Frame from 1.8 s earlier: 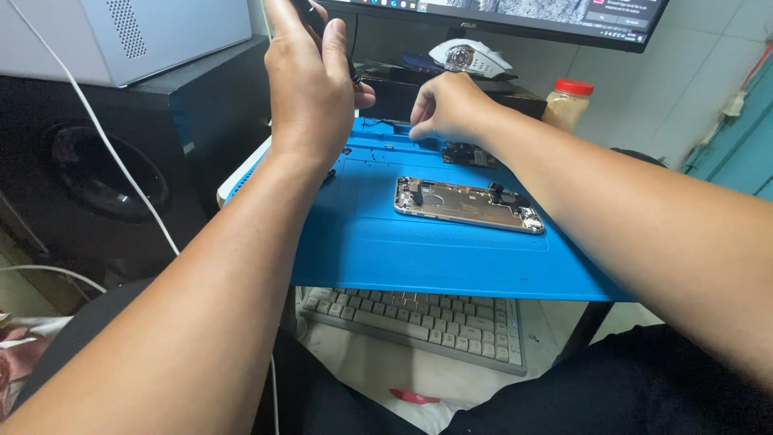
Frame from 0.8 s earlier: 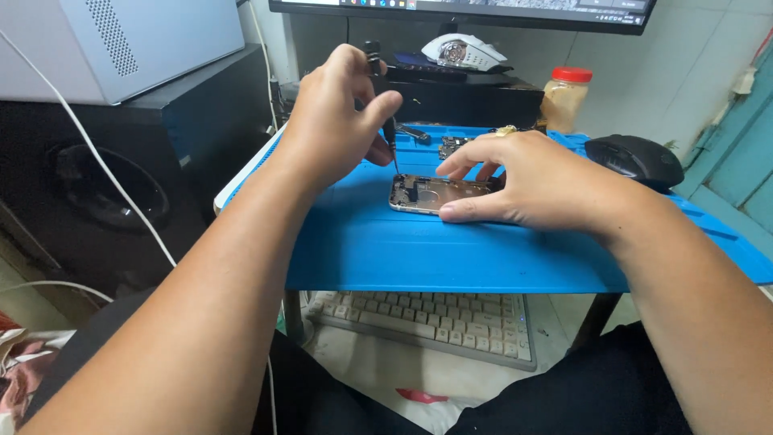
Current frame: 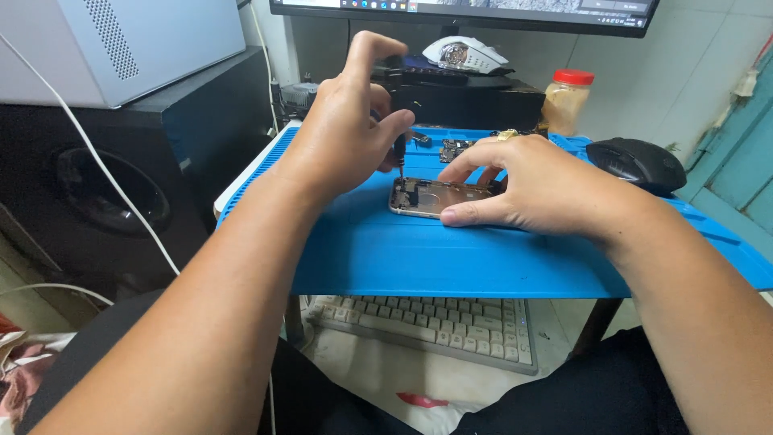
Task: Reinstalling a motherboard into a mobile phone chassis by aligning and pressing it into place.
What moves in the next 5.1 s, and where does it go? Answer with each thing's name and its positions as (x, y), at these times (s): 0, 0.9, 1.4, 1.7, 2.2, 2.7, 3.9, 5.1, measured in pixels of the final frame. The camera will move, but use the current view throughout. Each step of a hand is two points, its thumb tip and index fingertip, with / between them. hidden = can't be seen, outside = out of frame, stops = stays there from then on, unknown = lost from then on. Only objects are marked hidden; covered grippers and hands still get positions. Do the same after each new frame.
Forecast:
black precision screwdriver: (397, 118) (405, 118) (399, 119) (374, 98) (386, 119) (378, 111) (374, 88) (348, 68)
left hand: (409, 117)/(404, 56) (418, 99)/(413, 54) (408, 125)/(404, 59) (385, 94)/(356, 35) (401, 114)/(380, 57) (391, 105)/(368, 48) (384, 82)/(364, 75) (363, 55)/(334, 55)
right hand: (443, 221)/(439, 188) (444, 221)/(438, 190) (444, 220)/(438, 190) (438, 216)/(435, 190) (424, 191)/(416, 185) (415, 183)/(409, 182) (397, 156)/(404, 154) (395, 144)/(397, 146)

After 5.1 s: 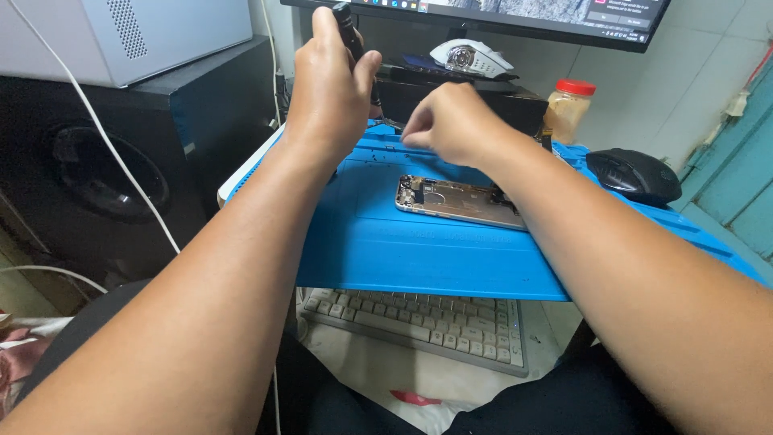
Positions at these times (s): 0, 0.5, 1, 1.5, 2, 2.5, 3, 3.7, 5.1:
black precision screwdriver: (361, 63) (368, 63) (410, 100) hidden hidden hidden hidden hidden hidden
metal phone chassis: (467, 204) (464, 203) (467, 214) (471, 208) (479, 203) stops
left hand: (377, 51)/(348, 49) (380, 46)/(358, 54) (400, 101)/(400, 105) (427, 149)/(420, 150) (436, 163)/(431, 161) (436, 164)/(433, 167) (435, 163)/(433, 165) (435, 166)/(433, 171) (445, 163)/(435, 153)
right hand: (401, 142)/(403, 144) (441, 211)/(447, 181) (464, 195)/(459, 192) (489, 189)/(485, 199) (497, 168)/(482, 163) (501, 167)/(482, 163) (500, 166)/(484, 162) (500, 167)/(483, 162) (498, 172)/(478, 167)

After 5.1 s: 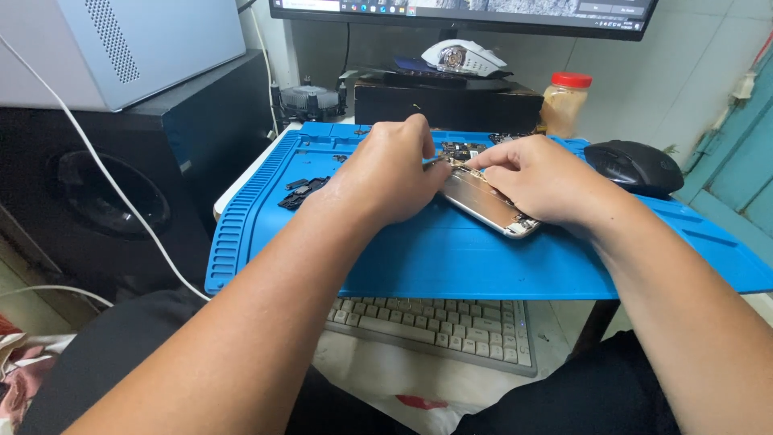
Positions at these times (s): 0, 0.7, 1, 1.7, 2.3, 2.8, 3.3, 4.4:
left hand: (434, 166)/(424, 156) (423, 155)/(427, 155) (432, 163)/(428, 158) (425, 154)/(428, 156) (373, 150)/(384, 152) (377, 169)/(378, 168) (381, 126)/(384, 124) (443, 172)/(441, 175)

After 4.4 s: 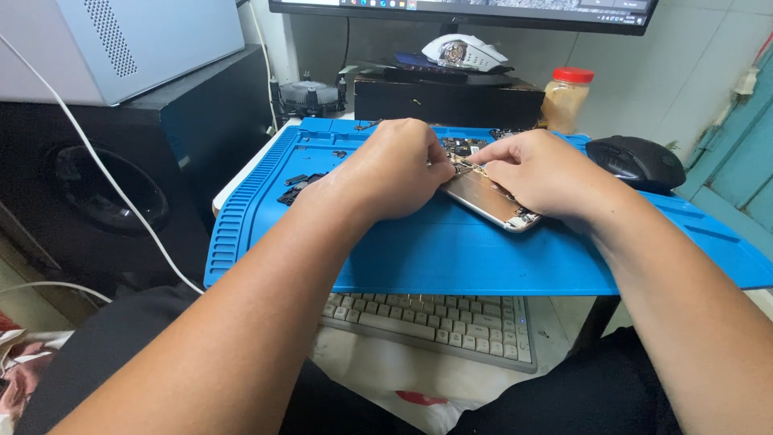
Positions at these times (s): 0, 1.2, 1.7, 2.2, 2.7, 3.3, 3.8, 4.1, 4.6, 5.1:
small black flex cable component: (437, 168) (437, 168) (437, 168) (437, 168) (437, 168) (437, 168) (437, 168) (437, 168) (437, 168) (422, 190)
left hand: (443, 167)/(442, 170) (436, 153)/(441, 158) (435, 148)/(440, 155) (442, 157)/(441, 154) (439, 158)/(443, 159) (411, 137)/(415, 138) (368, 163)/(374, 166) (369, 169)/(372, 175) (349, 136)/(355, 149) (357, 81)/(360, 104)
right hand: (489, 162)/(471, 162) (490, 165)/(472, 164) (491, 163)/(473, 165) (490, 163)/(472, 164) (491, 163)/(473, 162) (490, 163)/(471, 161) (491, 161)/(471, 161) (491, 161)/(471, 161) (487, 159)/(464, 155) (436, 180)/(426, 186)

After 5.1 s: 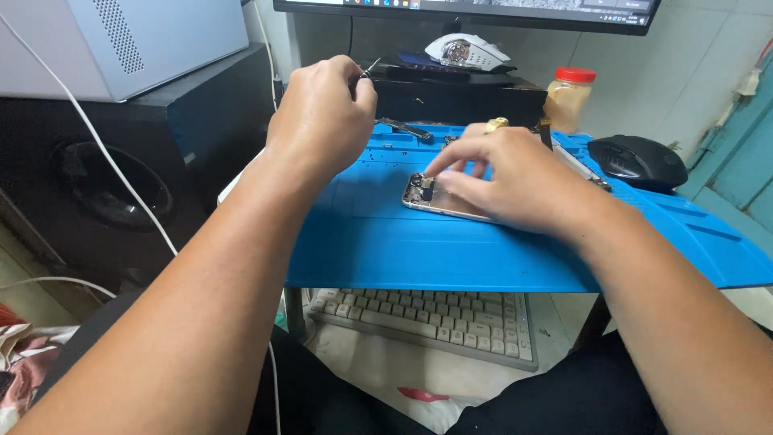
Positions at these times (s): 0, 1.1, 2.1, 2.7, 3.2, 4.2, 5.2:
black precision screwdriver: (359, 79) (363, 85) (350, 59) (327, 32) (332, 41) (338, 45) (363, 71)
metal phone chassis: (473, 202) (479, 204) (477, 202) (470, 193) (467, 189) (482, 177) (471, 200)
small black flex cable component: (425, 187) (436, 138) (428, 141) stops
left hand: (361, 80)/(364, 102) (370, 83)/(372, 104) (355, 58)/(375, 56) (345, 20)/(369, 37) (335, 25)/(365, 53) (347, 30)/(373, 62) (376, 51)/(390, 85)
right hand: (439, 178)/(428, 184) (433, 135)/(437, 140) (483, 227)/(474, 181) (479, 226)/(460, 170) (473, 217)/(460, 163) (502, 177)/(477, 135) (473, 239)/(453, 196)

